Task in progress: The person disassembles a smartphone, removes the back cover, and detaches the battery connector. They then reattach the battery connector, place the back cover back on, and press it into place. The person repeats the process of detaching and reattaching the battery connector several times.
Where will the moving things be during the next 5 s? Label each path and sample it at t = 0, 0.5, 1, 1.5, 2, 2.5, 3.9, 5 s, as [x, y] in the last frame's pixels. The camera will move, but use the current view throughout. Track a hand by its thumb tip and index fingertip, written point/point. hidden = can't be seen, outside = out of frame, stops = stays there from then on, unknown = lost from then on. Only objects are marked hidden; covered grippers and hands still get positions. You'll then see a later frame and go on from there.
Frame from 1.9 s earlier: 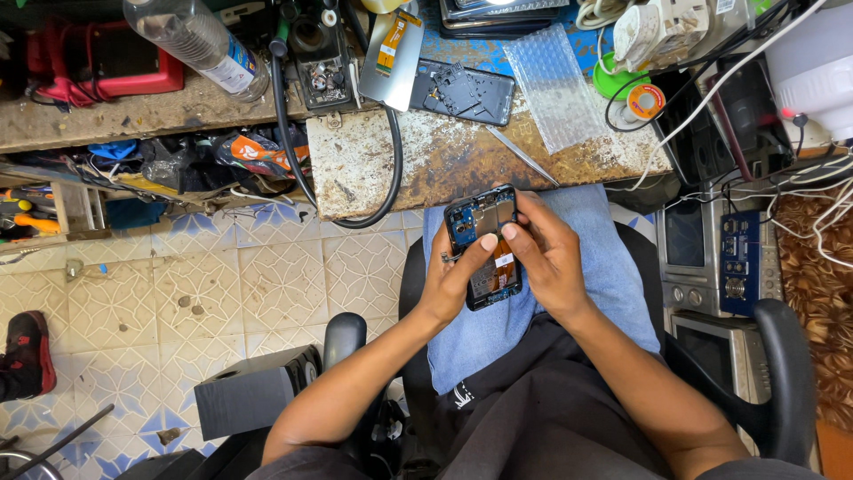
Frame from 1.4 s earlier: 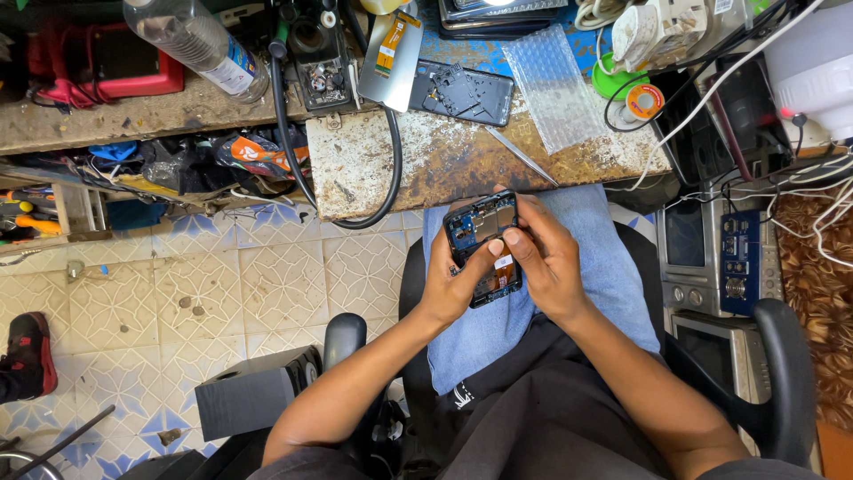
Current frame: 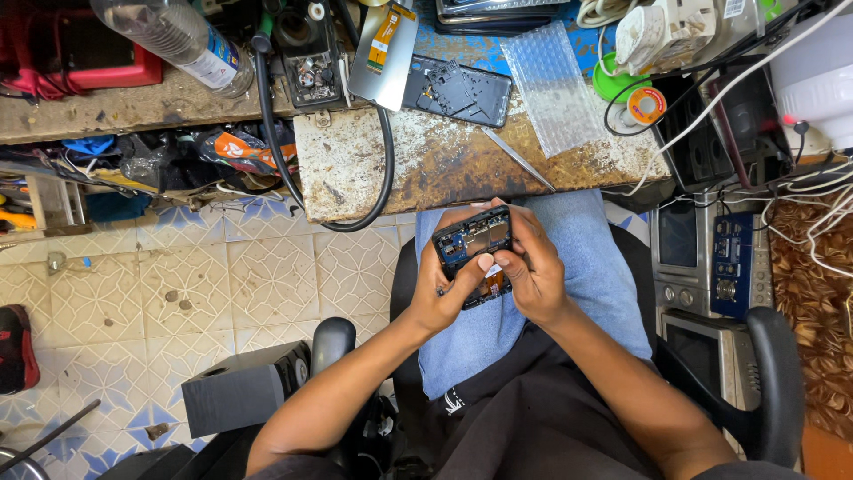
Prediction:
left hand: [481, 258]/[484, 219] [481, 253]/[482, 215] [490, 257]/[488, 213] [486, 251]/[488, 214] [484, 250]/[484, 213] [485, 256]/[485, 221] [484, 252]/[488, 219] [484, 254]/[475, 246]
right hand: [502, 259]/[500, 214] [500, 255]/[500, 238] [499, 250]/[500, 252] [498, 247]/[511, 230] [497, 250]/[496, 208] [498, 251]/[487, 212] [490, 249]/[486, 217] [508, 240]/[484, 207]

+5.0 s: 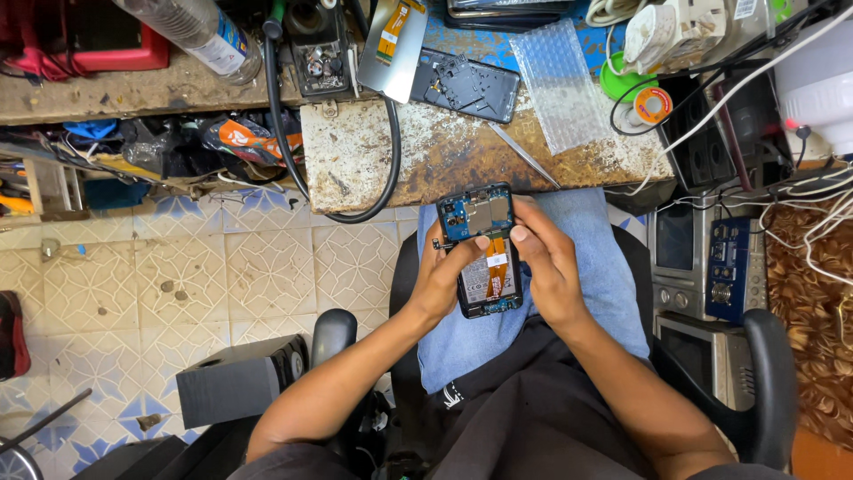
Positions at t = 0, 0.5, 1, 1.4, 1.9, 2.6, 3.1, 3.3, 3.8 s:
black smartphone with exposed internals: [481, 251] [486, 255] [489, 249] [492, 249] [496, 252] [493, 265] stops
left hand: [493, 245]/[484, 238] [495, 248]/[495, 224] [493, 256]/[489, 216] [500, 259]/[503, 215] [497, 268]/[498, 206] [497, 289]/[484, 219] [494, 291]/[482, 216] [494, 287]/[481, 215] [490, 284]/[479, 213]
right hand: [516, 232]/[493, 199] [511, 234]/[501, 209] [492, 252]/[486, 223] [500, 255]/[496, 233] [507, 263]/[507, 249] [503, 281]/[509, 276] [506, 279]/[512, 281] [509, 280]/[518, 276] [505, 281]/[508, 220]

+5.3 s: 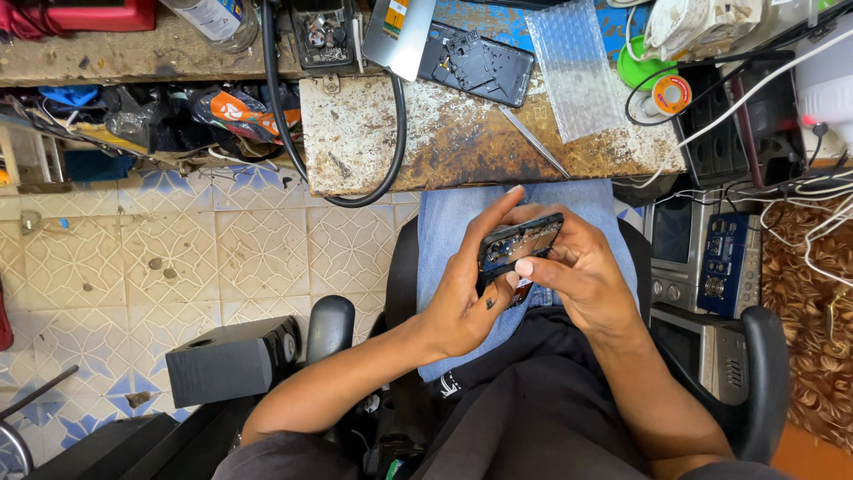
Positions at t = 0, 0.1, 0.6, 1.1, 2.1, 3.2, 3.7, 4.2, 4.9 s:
black smartphone with exposed internals: [516, 256] [518, 255] [512, 256] [510, 258] [508, 259] [504, 254] [503, 255] [500, 252] [480, 230]
left hand: [511, 272]/[509, 194] [521, 274]/[519, 196] [512, 262]/[508, 182] [511, 267]/[509, 181] [510, 265]/[511, 188] [508, 252]/[500, 191] [510, 251]/[501, 192] [510, 248]/[498, 190] [487, 215]/[481, 187]
right hand: [516, 276]/[517, 238] [515, 275]/[519, 232] [512, 262]/[516, 237] [519, 250]/[511, 228] [521, 244]/[529, 243] [543, 249]/[530, 216] [540, 241]/[528, 216] [532, 239]/[522, 213] [542, 225]/[525, 197]

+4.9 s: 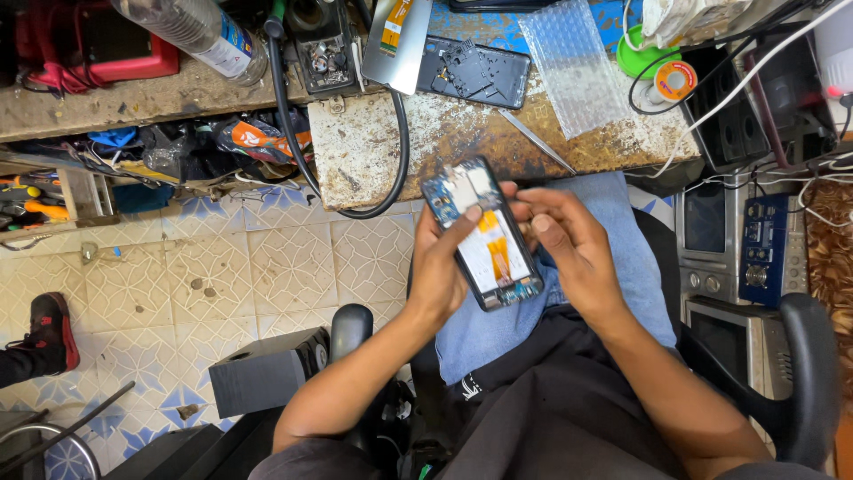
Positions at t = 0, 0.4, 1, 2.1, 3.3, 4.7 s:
black smartphone with exposed internals: [481, 233] [465, 216] [452, 216] [461, 213] [484, 218] [457, 275]
left hand: [486, 219]/[480, 192] [461, 200]/[456, 174] [449, 204]/[437, 176] [419, 197]/[473, 173] [467, 202]/[459, 175] [434, 262]/[432, 280]
right hand: [542, 225]/[525, 198] [535, 249]/[528, 222] [511, 253]/[501, 229] [479, 269]/[475, 216] [507, 263]/[499, 224] [492, 303]/[473, 286]

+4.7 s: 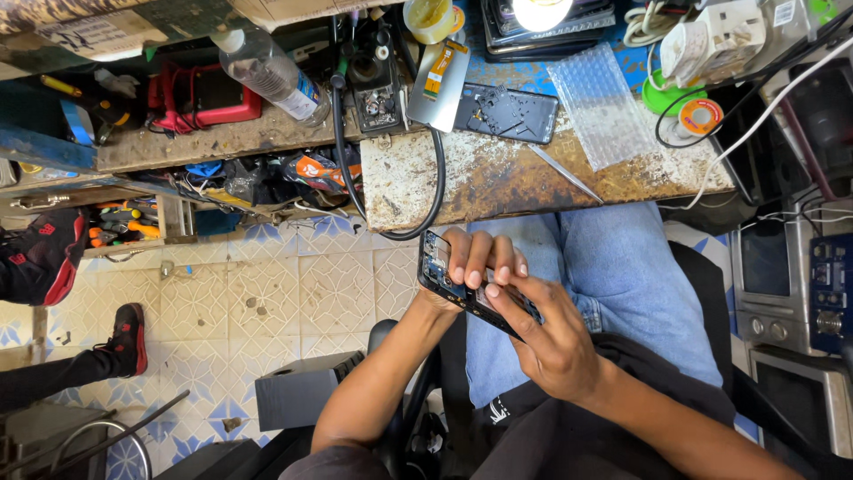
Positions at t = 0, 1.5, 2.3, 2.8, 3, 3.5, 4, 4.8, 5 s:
black smartphone with exposed internals: [480, 287] [494, 290] [511, 298] [515, 298] [516, 299] [514, 300] [517, 299] [524, 301] [528, 302]
left hand: [459, 271]/[457, 288] [447, 245]/[538, 237] [480, 245]/[551, 269] [484, 244]/[566, 273] [484, 244]/[561, 286] [487, 246]/[558, 265] [486, 249]/[559, 261] [537, 271]/[529, 292] [536, 286]/[541, 299]
right hand: [514, 317]/[495, 297] [497, 275]/[474, 245] [504, 268]/[504, 240] [513, 258]/[524, 250] [516, 253]/[519, 240] [513, 251]/[514, 239] [526, 265]/[498, 240] [548, 264]/[526, 241] [552, 270]/[523, 252]

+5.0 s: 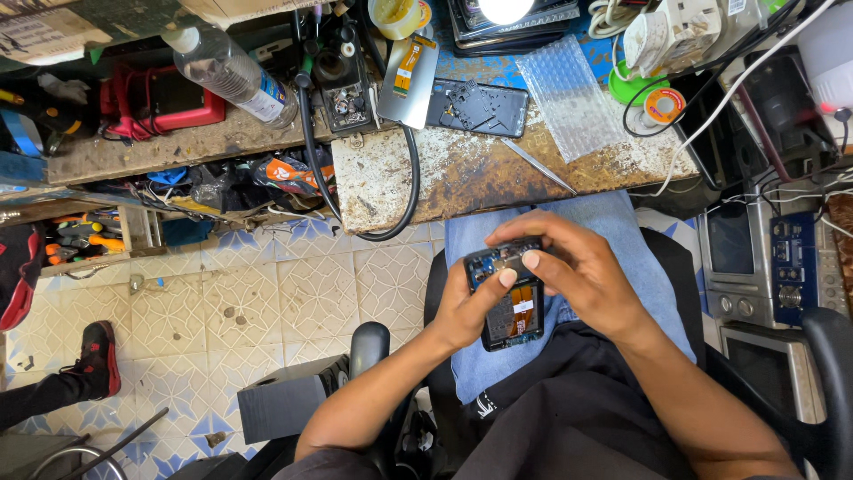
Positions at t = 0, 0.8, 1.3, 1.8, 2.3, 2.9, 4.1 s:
black smartphone with exposed internals: [507, 293] [515, 296] [500, 285] [482, 266] [499, 270] [515, 327] [489, 263]
left hand: [513, 277]/[519, 290] [524, 282]/[519, 311] [509, 253]/[515, 274] [466, 235]/[474, 220] [435, 273]/[482, 187] [492, 346]/[500, 329] [495, 234]/[488, 244]
right hand: [528, 260]/[498, 244] [517, 259]/[506, 254] [527, 245]/[505, 228] [507, 252]/[493, 219] [514, 252]/[497, 229] [511, 310]/[497, 309] [519, 254]/[517, 252]

